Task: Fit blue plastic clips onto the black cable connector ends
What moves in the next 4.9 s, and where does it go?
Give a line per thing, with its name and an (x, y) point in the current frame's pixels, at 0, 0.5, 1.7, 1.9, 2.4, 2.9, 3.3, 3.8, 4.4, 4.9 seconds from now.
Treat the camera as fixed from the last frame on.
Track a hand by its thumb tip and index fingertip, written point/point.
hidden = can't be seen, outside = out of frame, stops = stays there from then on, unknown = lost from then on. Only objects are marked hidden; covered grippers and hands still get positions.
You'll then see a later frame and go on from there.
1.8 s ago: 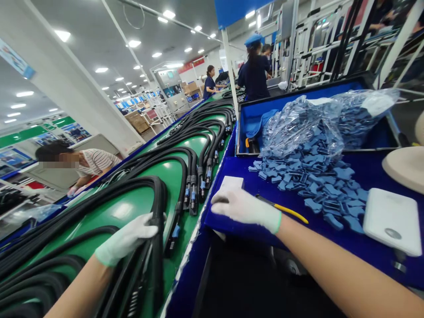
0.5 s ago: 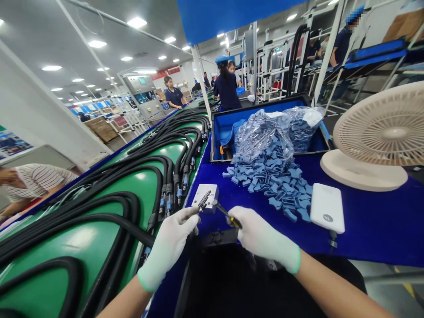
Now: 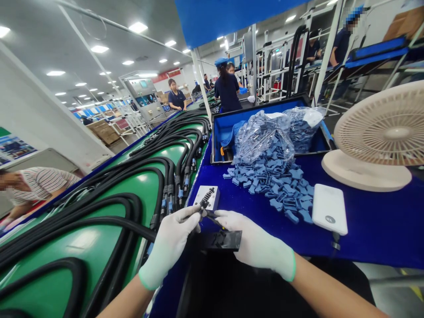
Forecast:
black hose with connector: (129, 225) (128, 220) (153, 217) (142, 224) (158, 217) (132, 158) (134, 144) (144, 145) (145, 155) (152, 183)
yellow and black pliers: (217, 222) (220, 220) (244, 212) stops
blue plastic clip: hidden hidden hidden hidden hidden hidden hidden (200, 185) (164, 196) (156, 231)
left hand: (201, 212)/(201, 208) (205, 201)/(213, 198) (219, 215)/(226, 206) (216, 223)/(227, 219) (227, 225)/(226, 223) (185, 178)/(184, 176) (190, 169)/(189, 165) (197, 171)/(195, 169) (169, 176)/(174, 186) unknown
right hand: (224, 238)/(203, 232) (225, 236)/(223, 228) (229, 224)/(226, 202) (225, 236)/(220, 205) (234, 224)/(238, 206) (239, 181)/(241, 179) (237, 177)/(238, 174) (204, 191)/(201, 190) (192, 193)/(198, 194) (197, 195)/(197, 196)

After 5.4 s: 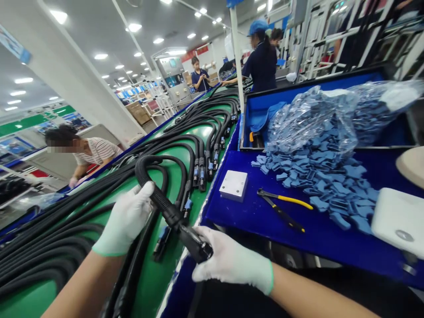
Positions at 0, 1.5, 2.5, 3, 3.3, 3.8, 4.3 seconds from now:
black hose with connector: (142, 168) (183, 183) (200, 174) (205, 178) (202, 181) (201, 173) (178, 126)
yellow and black pliers: (282, 205) (255, 211) (273, 195) (295, 200) stops
left hand: (158, 191)/(158, 190) (239, 188)/(237, 178) (243, 178)/(234, 167) (259, 213)/(269, 212) (259, 219)/(268, 223) (254, 217)/(255, 222) (217, 158)/(217, 157)
right hand: (195, 283)/(188, 243) (253, 222)/(251, 221) (279, 214)/(269, 193) (271, 227)/(266, 207) (266, 236)/(262, 212) (269, 220)/(272, 200) (277, 181)/(283, 182)

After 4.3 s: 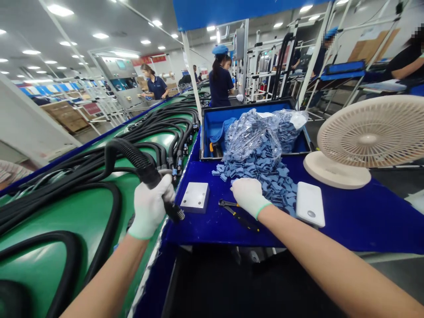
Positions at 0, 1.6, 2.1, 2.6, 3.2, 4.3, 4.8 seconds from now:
black hose with connector: (116, 146) (135, 162) (142, 168) stops
black hose with connector: hidden hidden (77, 253) (84, 189) (112, 238) (115, 222) (127, 221)
yellow and black pliers: (237, 214) (237, 214) (237, 214) (237, 214) (232, 206) (217, 217) (217, 211)
blue plastic clip: hidden (128, 223) (118, 305) (118, 305) hidden hidden hidden
left hand: (172, 175)/(172, 174) (131, 198)/(130, 202) (88, 299)/(82, 291) (118, 217)/(110, 212) (197, 221)/(196, 215) (198, 199)/(201, 196) (205, 190)/(206, 186)
right hand: (233, 189)/(239, 189) (183, 193)/(185, 195) (186, 194)/(183, 194) (177, 293)/(168, 264) (244, 219)/(245, 217) (224, 224)/(208, 218) (217, 213)/(216, 214)

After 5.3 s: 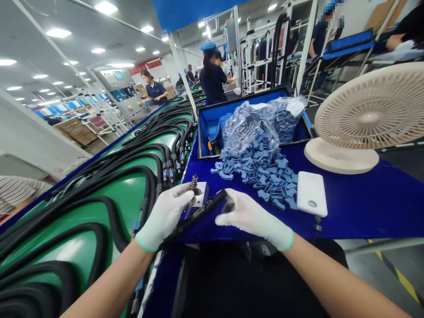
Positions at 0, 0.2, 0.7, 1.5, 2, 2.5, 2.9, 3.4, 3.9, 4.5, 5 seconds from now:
black hose with connector: (118, 231) (120, 232) (118, 239) (130, 203) (108, 127) (132, 133) (132, 136) (113, 188) (132, 174) stops
black hose with connector: hidden hidden hidden hidden hidden hidden hidden hidden (71, 251) (85, 266) (78, 275)
blue plastic clip: hidden hidden hidden hidden hidden (187, 185) (175, 188) (111, 263) (113, 316) hidden hidden
left hand: (196, 191)/(199, 185) (203, 210)/(210, 197) (208, 218)/(206, 187) (169, 207)/(176, 202) (173, 166)/(172, 162) (180, 170)/(179, 168) (177, 170)/(178, 169) (119, 227)/(121, 231) (78, 280)/(87, 273) (180, 266)/(184, 252) (186, 216)/(191, 206)
right hand: (219, 217)/(220, 204) (214, 220)/(214, 204) (217, 232)/(216, 210) (208, 238)/(198, 217) (225, 183)/(221, 179) (189, 191)/(191, 193) (175, 195)/(186, 194) (180, 196)/(183, 197) (163, 237)/(162, 232) (217, 286)/(207, 271) (235, 213)/(235, 214)

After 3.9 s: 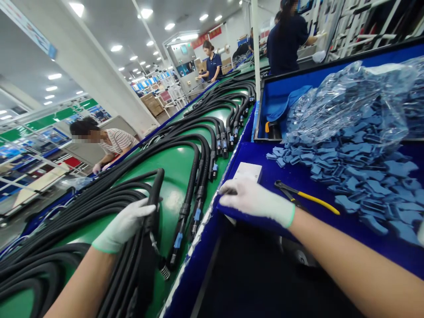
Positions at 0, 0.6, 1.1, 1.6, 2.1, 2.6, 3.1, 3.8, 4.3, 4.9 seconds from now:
black hose with connector: (156, 185) (174, 200) (171, 208) (170, 200) (189, 196) (199, 198) (190, 204) (193, 214) (198, 203) (170, 99)
yellow and black pliers: (303, 197) (303, 197) (291, 192) (270, 195) (275, 199) (270, 195) (302, 202) stops
left hand: (160, 207)/(163, 204) (235, 233)/(242, 223) (252, 191)/(254, 183) (252, 184)/(252, 177) (267, 169)/(272, 165) (269, 171)/(270, 164) (267, 201)/(280, 187) (268, 215)/(283, 213) (270, 212)/(271, 202) (235, 141)/(232, 138)
right hand: (222, 201)/(219, 197) (282, 274)/(269, 252) (302, 207)/(303, 209) (286, 216)/(259, 184) (277, 205)/(268, 193) (284, 203)/(276, 201) (278, 207)/(275, 195) (276, 232)/(265, 188) (284, 220)/(283, 196) (280, 160)/(277, 157)

